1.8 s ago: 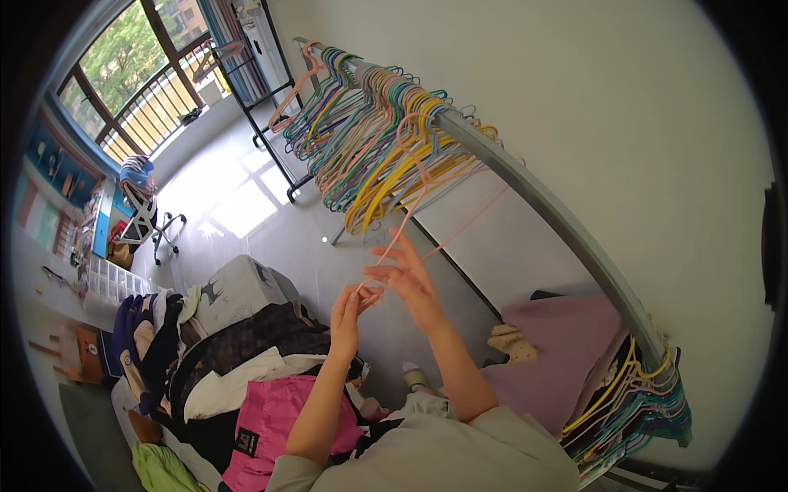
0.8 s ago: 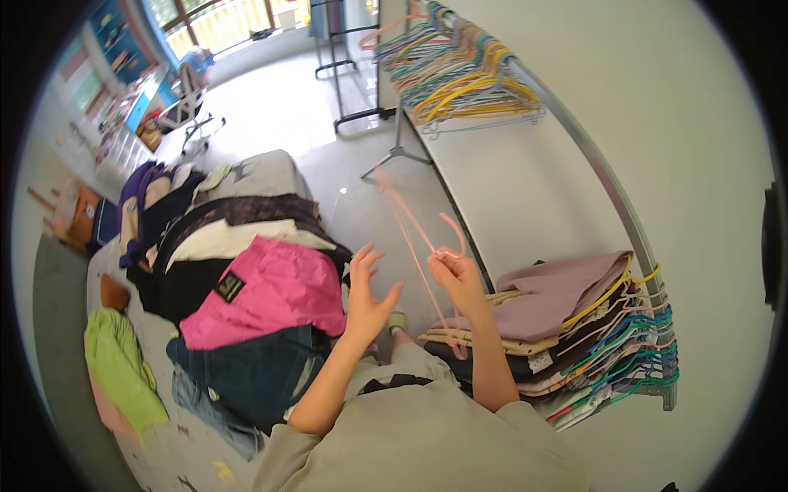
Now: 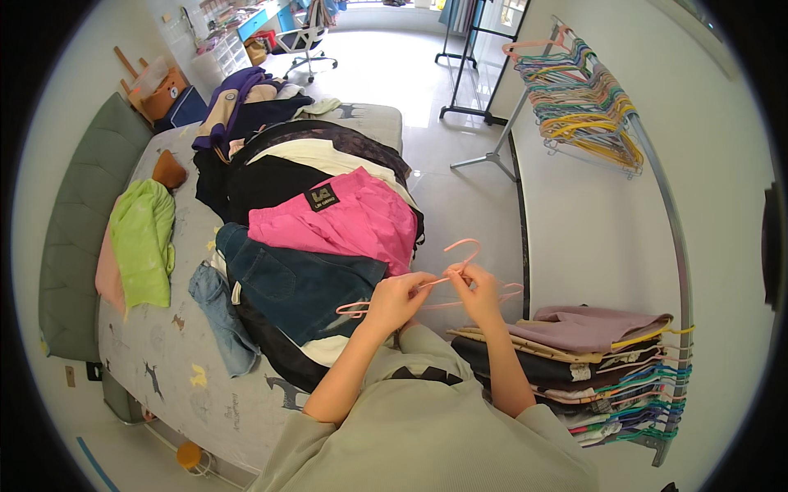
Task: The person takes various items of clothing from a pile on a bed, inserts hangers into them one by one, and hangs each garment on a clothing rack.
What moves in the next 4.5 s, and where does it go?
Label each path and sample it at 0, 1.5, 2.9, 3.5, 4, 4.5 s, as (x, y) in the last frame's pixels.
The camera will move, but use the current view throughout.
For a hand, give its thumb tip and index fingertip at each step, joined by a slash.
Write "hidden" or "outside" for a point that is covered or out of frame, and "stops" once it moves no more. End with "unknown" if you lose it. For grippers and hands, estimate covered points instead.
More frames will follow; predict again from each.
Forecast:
pink plastic hanger: (441, 285) (411, 256) (563, 257) (478, 273) (491, 255) (500, 267)
pink shorts: (341, 221) (357, 227) (398, 301) (398, 294) (406, 286) (426, 284)
left hand: (427, 288)/(431, 279) (293, 225)/(291, 219) (384, 279)/(398, 265) (374, 268)/(384, 254) (348, 255)/(353, 243) (358, 252)/(363, 240)
right hand: (451, 272)/(452, 272) (429, 240)/(425, 237) (578, 253)/(573, 247) (515, 248)/(504, 244) (539, 243)/(529, 238) (534, 240)/(518, 236)

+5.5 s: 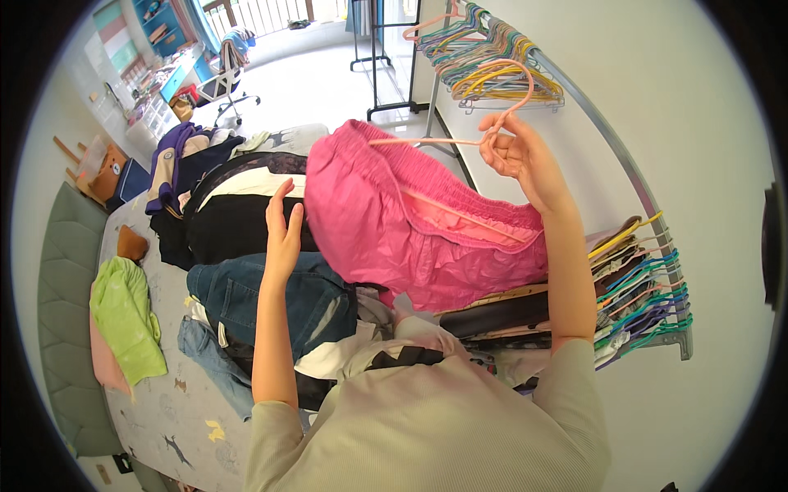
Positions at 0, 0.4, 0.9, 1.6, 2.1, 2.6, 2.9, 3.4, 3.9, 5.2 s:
pink plastic hanger: (468, 145) (460, 174) (460, 195) (521, 200) (584, 206) (606, 248) (619, 262) (599, 257) (623, 271) (618, 266)
pink shorts: (412, 228) (432, 223) (454, 234) (508, 213) (562, 221) (562, 253) (561, 266) (540, 267) (555, 281) (565, 276)
left hand: (300, 207)/(291, 184) (407, 251)/(397, 207) (425, 255)/(423, 240) (469, 259)/(484, 230) (530, 249)/(549, 227) (542, 283)/(570, 263) (550, 308)/(576, 286) (609, 254)/(609, 251) (631, 289)/(632, 294) (538, 232)/(545, 233)
right hand: (510, 115)/(481, 131) (489, 144)/(472, 122) (476, 198)/(483, 166) (531, 220)/(518, 199) (596, 219)/(589, 202) (605, 252)/(608, 245) (611, 276)/(617, 266) (645, 334)/(652, 324) (631, 345)/(632, 334) (580, 274)/(617, 262)

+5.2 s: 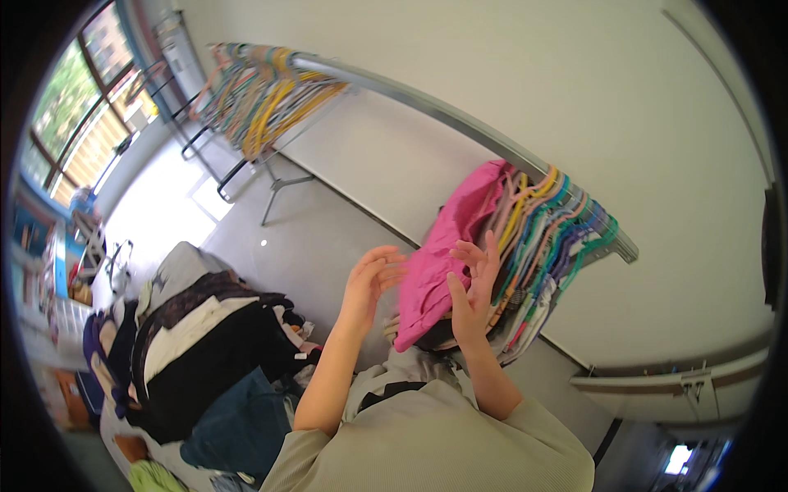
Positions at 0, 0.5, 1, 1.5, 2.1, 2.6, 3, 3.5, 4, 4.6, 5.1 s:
light blue hanger: hidden (309, 122) (309, 122) (309, 122) (303, 120) (289, 126) (302, 174) (292, 238) (294, 359) (271, 390) (235, 376)
left hand: (384, 259)/(396, 249) (285, 297)/(292, 284) (265, 246)/(272, 240) (267, 196)/(265, 184) (267, 177)/(256, 162) (258, 194)/(261, 194) (267, 270)/(276, 274) (318, 325)/(314, 313) (278, 381)/(264, 372) (267, 418)/(260, 412) (215, 391)/(205, 390)
right hand: (451, 276)/(487, 234) (326, 270)/(331, 223) (294, 203)/(298, 185) (287, 152)/(292, 143) (274, 147)/(280, 135) (265, 158)/(275, 135) (273, 181)/(288, 149) (278, 253)/(266, 236) (280, 353)/(292, 354) (241, 379)/(235, 377) (203, 362)/(197, 358)

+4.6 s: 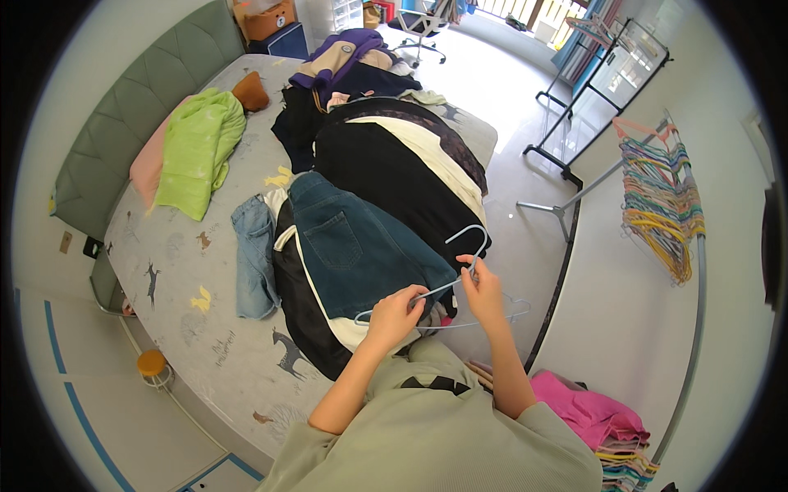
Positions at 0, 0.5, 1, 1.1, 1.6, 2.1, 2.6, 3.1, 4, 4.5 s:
light blue hanger: (449, 299) (432, 244) (427, 230) (429, 234) (438, 275) (440, 314) (441, 307) (446, 315) (526, 352) (595, 359)
black top: (394, 191) (394, 191) (394, 191) (394, 191) (392, 209) (420, 274) (411, 286) (403, 292) (462, 298) (554, 309)
left hand: (422, 301)/(424, 291) (420, 226)/(411, 210) (404, 220)/(400, 209) (401, 222)/(399, 210) (409, 232)/(397, 220) (393, 289)/(384, 270) (437, 261)/(452, 235) (436, 257)/(449, 254) (427, 269)/(430, 261) (531, 274)/(531, 266)
right hand: (465, 269)/(462, 260) (439, 203)/(439, 194) (416, 185)/(427, 178) (416, 189)/(426, 184) (410, 269)/(430, 267) (445, 283)/(447, 281) (444, 284)/(447, 266) (449, 293)/(477, 270) (554, 339)/(558, 344) (638, 367)/(639, 370)

